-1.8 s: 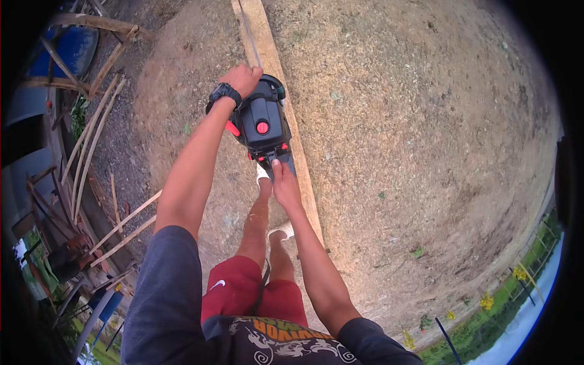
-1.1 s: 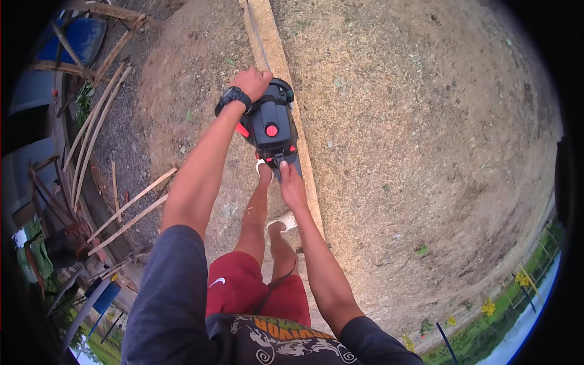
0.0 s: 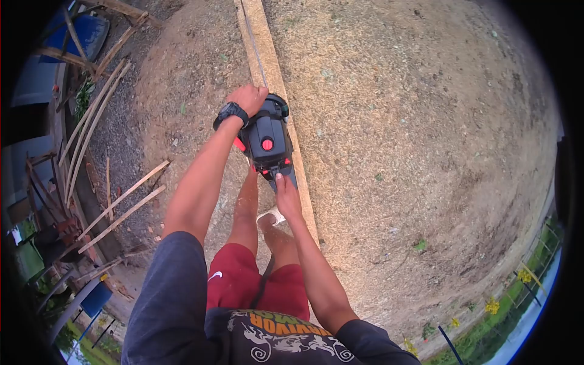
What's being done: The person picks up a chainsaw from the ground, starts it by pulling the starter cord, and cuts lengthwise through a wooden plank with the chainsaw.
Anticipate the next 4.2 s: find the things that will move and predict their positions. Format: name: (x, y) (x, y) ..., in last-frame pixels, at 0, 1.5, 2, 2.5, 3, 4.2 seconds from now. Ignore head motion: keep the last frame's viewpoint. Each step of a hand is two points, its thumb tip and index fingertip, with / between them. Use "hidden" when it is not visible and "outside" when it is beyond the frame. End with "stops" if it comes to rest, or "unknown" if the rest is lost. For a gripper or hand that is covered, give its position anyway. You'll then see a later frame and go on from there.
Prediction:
black and red chainsaw: (266, 136) (247, 58) (254, 90) (260, 123) (268, 153) (262, 115)
left hand: (262, 88)/(255, 96) (246, 17)/(239, 30) (251, 42)/(245, 55) (258, 66)/(248, 80) (263, 97)/(255, 106) (257, 65)/(251, 75)
right hand: (280, 174)/(280, 179) (262, 96)/(264, 115) (270, 133)/(272, 148) (278, 173)/(279, 181) (286, 203)/(285, 206) (278, 162)/(277, 171)

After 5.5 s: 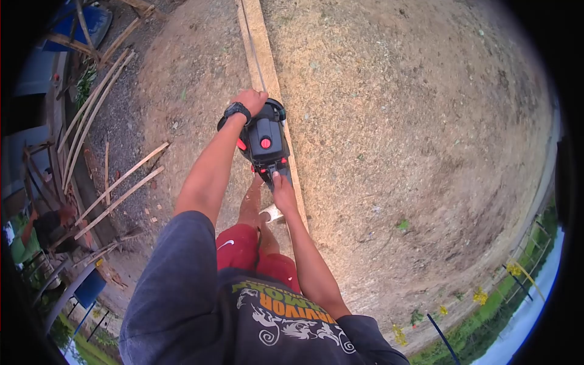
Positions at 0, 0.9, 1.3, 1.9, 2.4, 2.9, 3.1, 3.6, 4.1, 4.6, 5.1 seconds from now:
black and red chainsaw: (265, 135) (268, 161) (264, 126) (270, 158) (274, 178) (279, 197) (279, 194) (272, 159) (278, 181) (282, 204) (286, 219)
left hand: (262, 93)/(256, 99) (267, 117)/(260, 123) (263, 86)/(255, 93) (267, 116)/(260, 120) (273, 138)/(265, 141) (278, 159)/(269, 161) (277, 154)/(269, 157) (271, 119)/(263, 123) (276, 142)/(268, 145) (280, 166)/(273, 167) (285, 187)/(277, 186)
right hand: (277, 172)/(276, 177) (280, 196)/(279, 200) (276, 164)/(275, 170) (281, 195)/(281, 197) (286, 212)/(285, 213) (289, 229)/(286, 228) (290, 226)/(288, 226) (285, 197)/(284, 200) (289, 217)/(288, 219) (292, 235)/(290, 235) (295, 248)/(293, 246)

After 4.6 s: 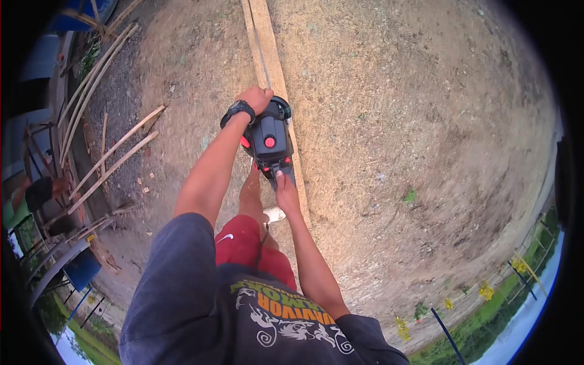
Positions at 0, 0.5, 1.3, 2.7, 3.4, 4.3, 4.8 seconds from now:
black and red chainsaw: (269, 134) (274, 156) (270, 135) (279, 172) (283, 195) (286, 224) (281, 190)
left hand: (268, 90)/(262, 97) (273, 114)/(265, 118) (270, 94)/(263, 99) (278, 133)/(271, 135) (282, 159)/(275, 159) (287, 193)/(279, 192) (281, 155)/(274, 155)
right hand: (280, 171)/(279, 176) (285, 192)/(284, 194) (282, 172)/(280, 176) (290, 207)/(288, 207) (292, 226)/(290, 227) (295, 250)/(293, 247) (290, 220)/(288, 218)

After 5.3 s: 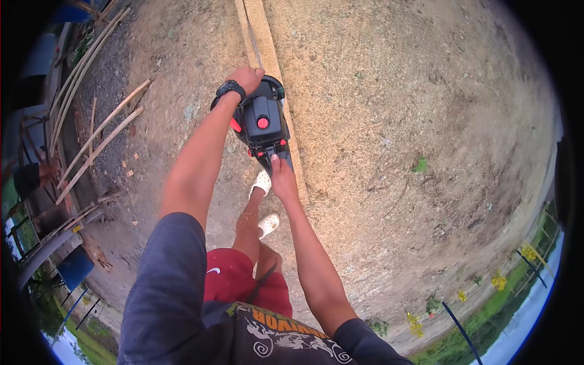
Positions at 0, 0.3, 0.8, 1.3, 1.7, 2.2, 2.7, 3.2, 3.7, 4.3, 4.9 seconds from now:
black and red chainsaw: (262, 115) (267, 138) (274, 168) (279, 190) (282, 208) (286, 226) (277, 186) (284, 210) (291, 230) (297, 250) (294, 233)
left hand: (259, 71)/(250, 76) (264, 92)/(256, 99) (270, 122)/(263, 127) (276, 148)/(266, 149) (280, 169)/(272, 169) (285, 191)/(277, 189) (274, 144)/(266, 144) (282, 171)/(275, 171) (290, 197)/(281, 195) (296, 221)/(289, 218) (293, 201)/(284, 198)
right hand: (276, 156)/(276, 162) (281, 177)/(280, 179) (287, 206)/(286, 206) (291, 226)/(290, 224) (295, 242)/(293, 239) (298, 255)/(295, 252) (291, 228)/(289, 228) (297, 244)/(295, 240) (301, 260)/(300, 255) (307, 276)/(304, 271) (305, 262)/(301, 258)

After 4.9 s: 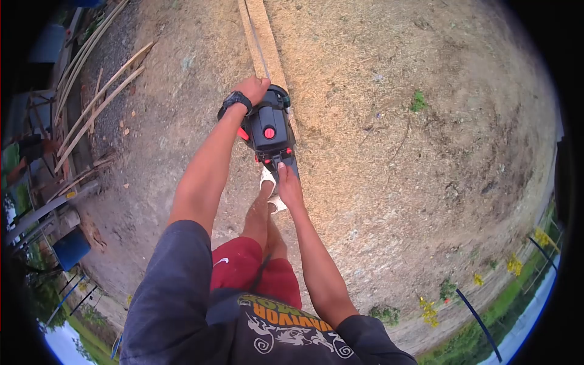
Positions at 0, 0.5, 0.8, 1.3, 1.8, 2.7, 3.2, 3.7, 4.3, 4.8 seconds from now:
black and red chainsaw: (268, 125) (267, 128) (271, 143) (279, 171) (283, 201) (279, 193) (282, 205) (287, 222) (290, 239) (289, 220)
left hand: (265, 81)/(258, 88) (262, 83)/(255, 90) (268, 99)/(262, 104) (275, 127)/(269, 132) (280, 159)/(272, 162) unknown
right hand: (283, 164)/(281, 169) (281, 166)/(281, 170) (286, 182)/(285, 183) (292, 209)/(291, 208) (296, 236)/(294, 233) (293, 232)/(293, 230) (295, 241)/(293, 239) (298, 256)/(297, 250) (301, 269)/(299, 264) (301, 255)/(300, 251)

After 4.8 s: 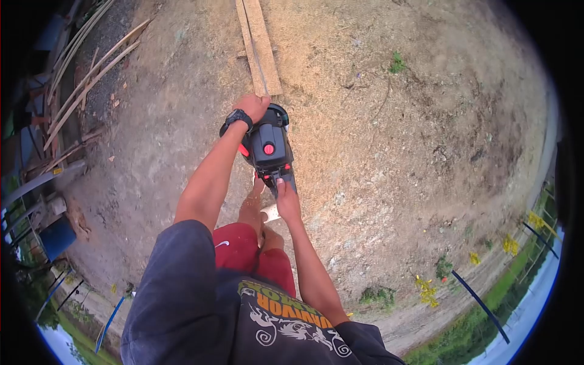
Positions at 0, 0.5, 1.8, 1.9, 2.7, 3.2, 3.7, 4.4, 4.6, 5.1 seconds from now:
black and red chainsaw: (268, 141) (272, 165) (275, 171) (276, 175) (286, 214) (287, 208) (286, 194) (288, 215) (288, 218) (296, 224)
left hand: (266, 97)/(258, 104) (270, 123)/(263, 128) (274, 130)/(266, 133) (274, 135)/(266, 138) (284, 174)/(276, 176) (287, 168)/(279, 168) (284, 149)/(274, 152) (288, 173)/(279, 175) (287, 176)/(278, 177) (284, 183)/(278, 179)
right hand: (281, 179)/(281, 183) (285, 202)/(284, 203) (288, 210)/(287, 212) (290, 214)/(288, 216) (298, 247)/(296, 244) (301, 244)/(298, 243) (299, 233)/(297, 234) (301, 251)/(299, 249) (301, 254)/(299, 252) (317, 266)/(313, 266)

